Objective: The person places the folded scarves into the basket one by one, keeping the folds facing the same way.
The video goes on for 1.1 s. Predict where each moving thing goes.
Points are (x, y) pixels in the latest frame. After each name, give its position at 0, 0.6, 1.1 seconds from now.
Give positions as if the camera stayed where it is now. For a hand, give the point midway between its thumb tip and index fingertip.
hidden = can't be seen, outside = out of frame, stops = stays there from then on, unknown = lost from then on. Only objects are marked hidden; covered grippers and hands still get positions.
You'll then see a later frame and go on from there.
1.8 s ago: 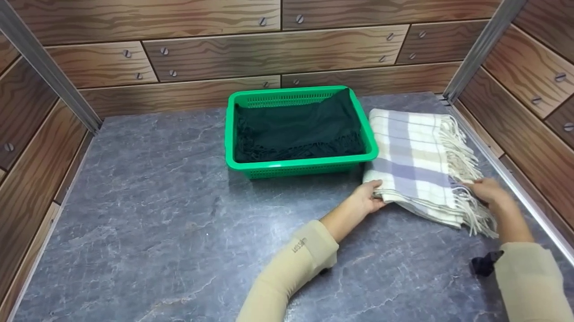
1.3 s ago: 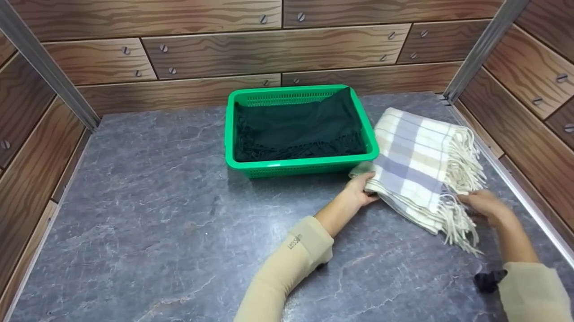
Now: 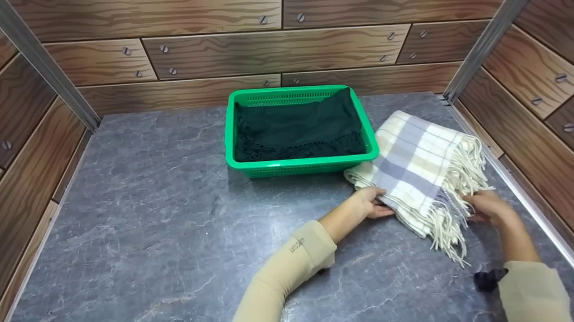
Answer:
cream and lavender plaid fringed scarf: (421, 170) (426, 175) (433, 177)
left hand: (392, 199) (388, 193) (383, 185)
right hand: (462, 203) (466, 218) (460, 228)

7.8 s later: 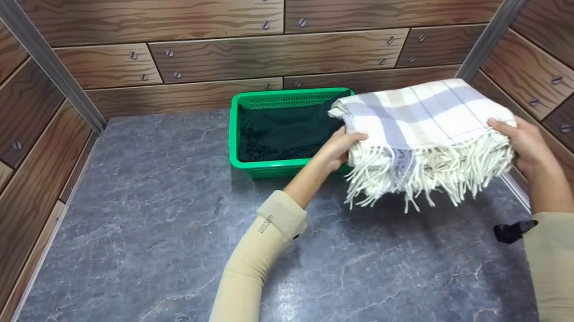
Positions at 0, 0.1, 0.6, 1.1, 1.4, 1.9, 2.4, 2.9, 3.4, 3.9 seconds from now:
cream and lavender plaid fringed scarf: (423, 127) (421, 126) (404, 127) (389, 125) (381, 124) (363, 123) (347, 122) (336, 122) (328, 122) (318, 121)
left hand: (366, 136) (363, 135) (347, 134) (333, 133) (327, 132) (309, 131) (297, 127) (288, 127) (275, 128) (269, 125)

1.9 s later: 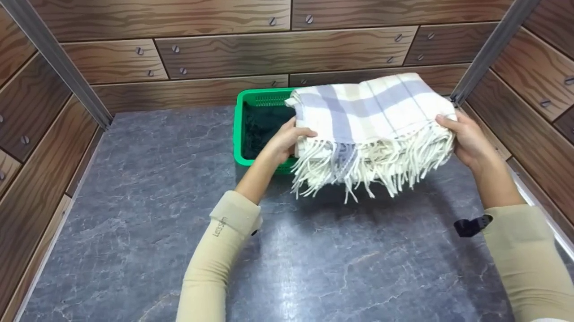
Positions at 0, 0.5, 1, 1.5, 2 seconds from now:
cream and lavender plaid fringed scarf: (370, 122) (353, 121) (342, 120) (333, 120) (324, 119)
left hand: (315, 129) (303, 125) (294, 125) (281, 125) (274, 123)
right hand: (437, 117) (420, 119) (408, 120) (399, 119) (390, 118)

